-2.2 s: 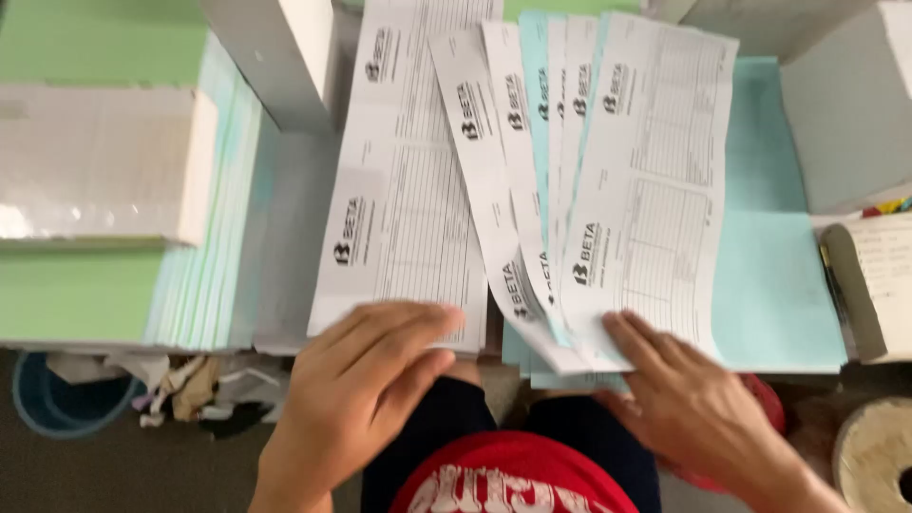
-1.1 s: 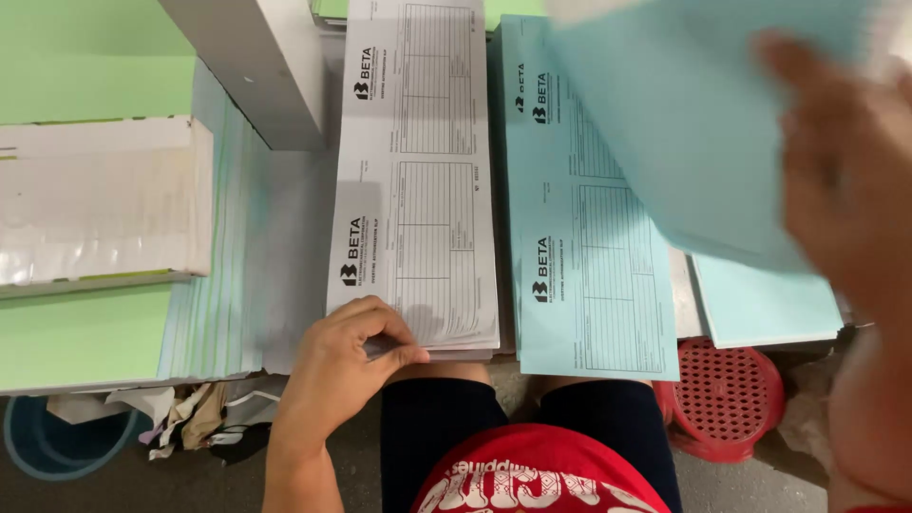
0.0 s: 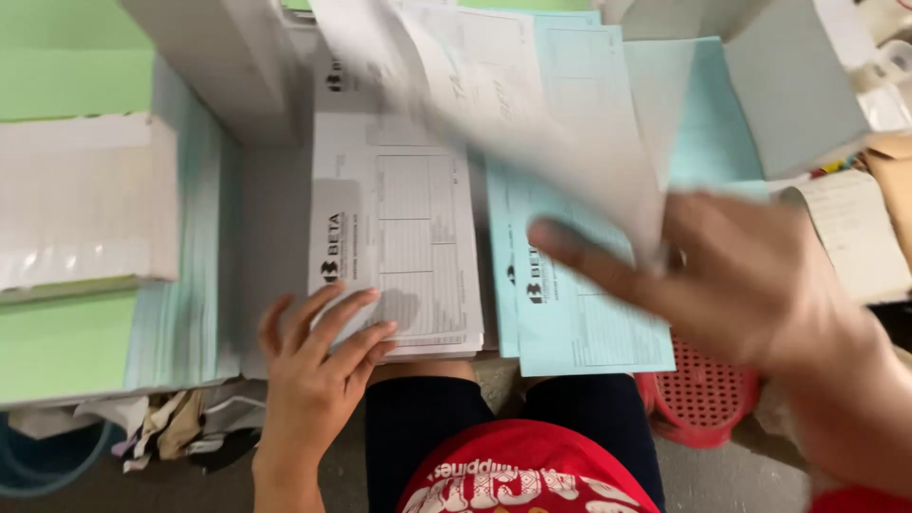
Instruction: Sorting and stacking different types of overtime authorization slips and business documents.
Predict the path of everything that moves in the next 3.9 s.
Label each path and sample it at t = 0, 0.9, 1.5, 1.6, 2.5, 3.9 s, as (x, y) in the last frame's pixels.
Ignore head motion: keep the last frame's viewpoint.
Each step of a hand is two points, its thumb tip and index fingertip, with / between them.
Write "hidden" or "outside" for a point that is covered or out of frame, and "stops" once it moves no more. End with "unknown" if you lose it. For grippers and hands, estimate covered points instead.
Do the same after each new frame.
bundle of white and blue BETA slips: (520, 107) (574, 182) (469, 114) (452, 132) (577, 178) (541, 195)
left hand: (396, 347)/(387, 326) (389, 345)/(384, 330) (392, 329)/(373, 323) (390, 317)/(372, 310) (403, 353)/(401, 337) (420, 386)/(419, 322)
right hand: (606, 251)/(576, 212) (624, 296)/(625, 303) (488, 272)/(468, 235) (440, 328)/(436, 284) (630, 346)/(626, 331) (600, 330)/(586, 272)

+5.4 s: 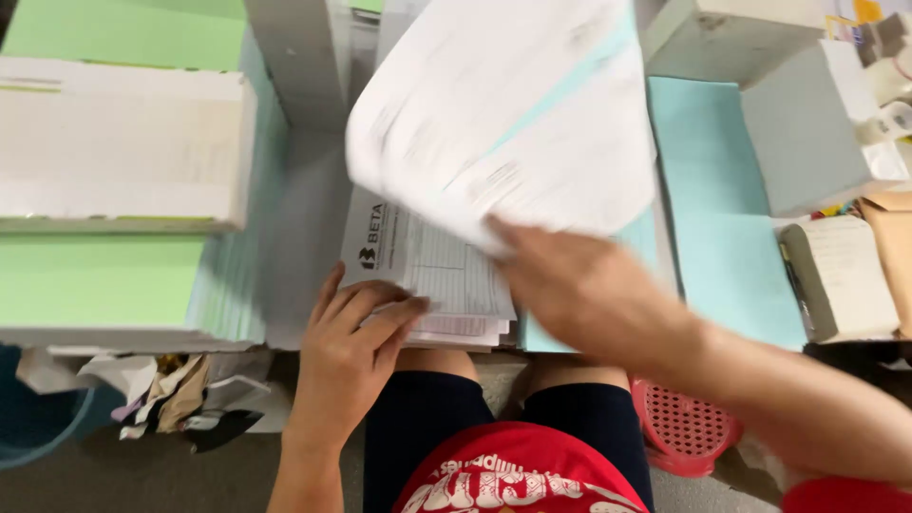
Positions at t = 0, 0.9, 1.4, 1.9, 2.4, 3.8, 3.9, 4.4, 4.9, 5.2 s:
bundle of white and blue BETA slips: (506, 121) (568, 205) (564, 182) (719, 106) (494, 146) (689, 110) (638, 95) (505, 120) (563, 201) (569, 189)
left hand: (411, 319)/(417, 303) (413, 325)/(419, 304) (407, 320)/(402, 320) (424, 326)/(422, 317) (448, 321)/(413, 274) (423, 327)/(394, 317) (424, 323)/(395, 315) (434, 335)/(394, 271) (404, 340)/(406, 321) (405, 331)/(401, 318)
right hand: (528, 278)/(505, 248) (628, 370)/(630, 362) (629, 334)/(629, 324) (744, 142)/(758, 67) (549, 281)/(515, 266) (748, 140)/(737, 70) (656, 170)/(650, 116) (574, 248)/(542, 240) (622, 373)/(638, 372) (632, 333)/(637, 317)

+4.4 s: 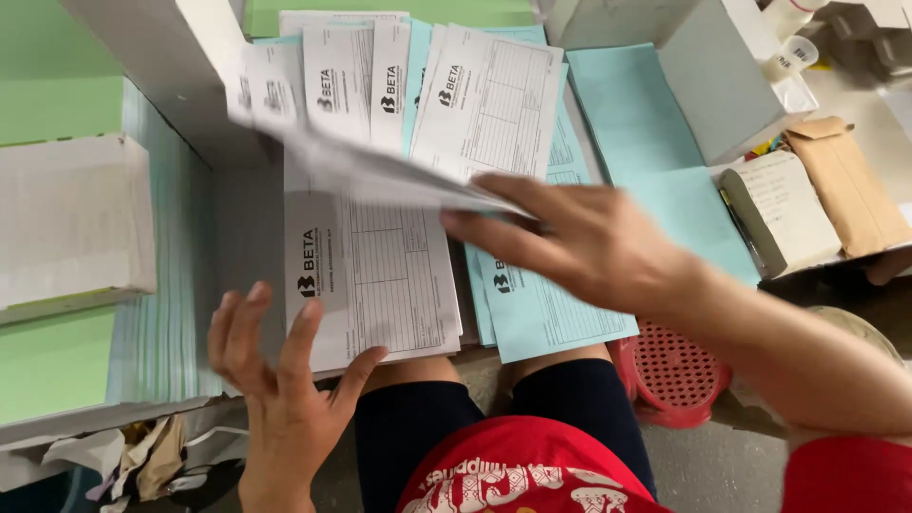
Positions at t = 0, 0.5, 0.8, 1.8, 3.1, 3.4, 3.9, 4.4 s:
bundle of white and blue BETA slips: (399, 128) (493, 190) (496, 177) (389, 172) (561, 103) (382, 137) (406, 180) (478, 204)
left hand: (385, 357)/(324, 305) (362, 368)/(360, 348) (360, 359)/(354, 347) (365, 346)/(347, 324) (337, 358)/(338, 350) (318, 348)/(336, 322) (344, 347)/(336, 331) (353, 372)/(346, 356)
right hand: (501, 239)/(465, 240) (586, 345)/(601, 340) (586, 304)/(589, 287) (438, 324)/(434, 313) (642, 114)/(641, 55) (464, 263)/(478, 232) (424, 321)/(429, 300) (558, 340)/(570, 325)

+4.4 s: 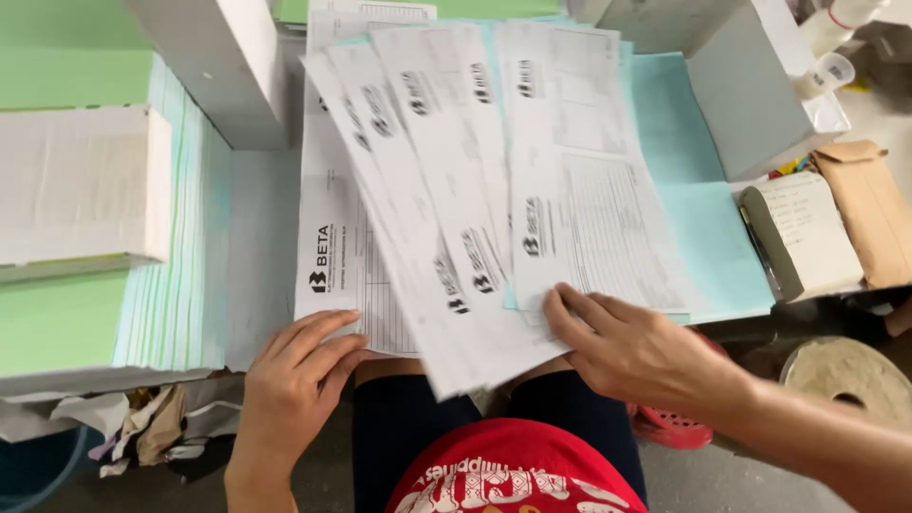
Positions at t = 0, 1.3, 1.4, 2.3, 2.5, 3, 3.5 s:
bundle of white and blue BETA slips: (499, 200) (599, 95) (456, 61) (425, 175) (427, 173) (517, 81) (494, 214)
left hand: (361, 356)/(356, 339) (358, 349)/(346, 339) (356, 346)/(346, 338) (361, 310)/(334, 284) (361, 304)/(330, 290) (402, 368)/(380, 330) (396, 380)/(395, 332)
right hand: (569, 341)/(582, 327) (629, 110)/(615, 44) (552, 157)/(531, 98) (409, 320)/(409, 298) (412, 326)/(412, 288) (561, 116)/(554, 69) (557, 364)/(574, 354)

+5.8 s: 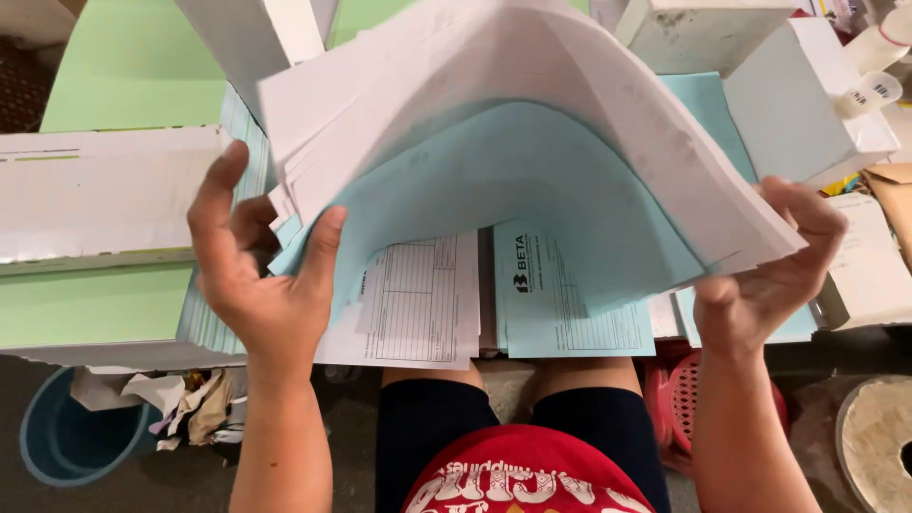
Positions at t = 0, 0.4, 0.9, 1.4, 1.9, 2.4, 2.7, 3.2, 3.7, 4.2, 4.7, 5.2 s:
bundle of white and blue BETA slips: (513, 143) (522, 124) (551, 157) (528, 171) (511, 195) (521, 228) (530, 191) (523, 135) (489, 264) (505, 296) (497, 269) (466, 278)
left hand: (348, 215)/(233, 157) (315, 216)/(241, 182) (356, 262)/(276, 220) (360, 253)/(267, 156) (370, 256)/(282, 164) (348, 324)/(309, 289) (336, 301)/(291, 262) (276, 294)/(216, 259) (275, 344)/(256, 315) (278, 340)/(253, 302) (313, 233)/(311, 212) (267, 265)/(295, 221)
right hand: (692, 275)/(782, 206) (703, 217)/(846, 192) (697, 254)/(789, 225) (708, 244)/(894, 229) (706, 238)/(760, 173) (676, 280)/(733, 251) (687, 283)/(811, 220) (726, 251)/(779, 225) (716, 341)/(728, 328) (740, 348)/(741, 336) (690, 320)/(686, 310) (642, 345)/(636, 335)

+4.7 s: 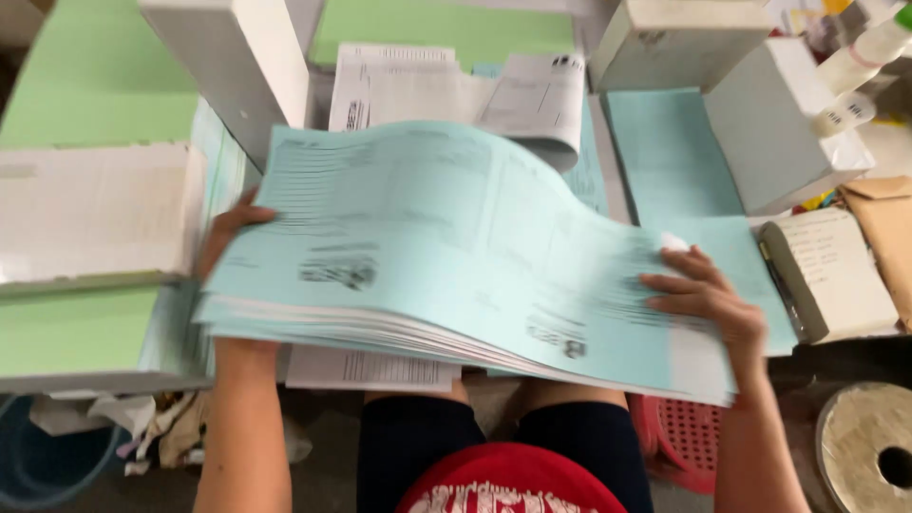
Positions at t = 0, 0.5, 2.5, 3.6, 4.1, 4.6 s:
bundle of white and blue BETA slips: (470, 264) (438, 273) (469, 225) (469, 225) (469, 225) (459, 227)
single white BETA slip: (499, 103) (499, 103) hidden (462, 199) (450, 202) (441, 183)
left hand: (274, 225)/(271, 203) (223, 260)/(256, 211) (391, 100)/(396, 53) (454, 286)/(444, 234) (498, 406)/(491, 354) (433, 341)/(406, 292)
right hand: (662, 313)/(658, 303) (615, 336)/(609, 327) unknown

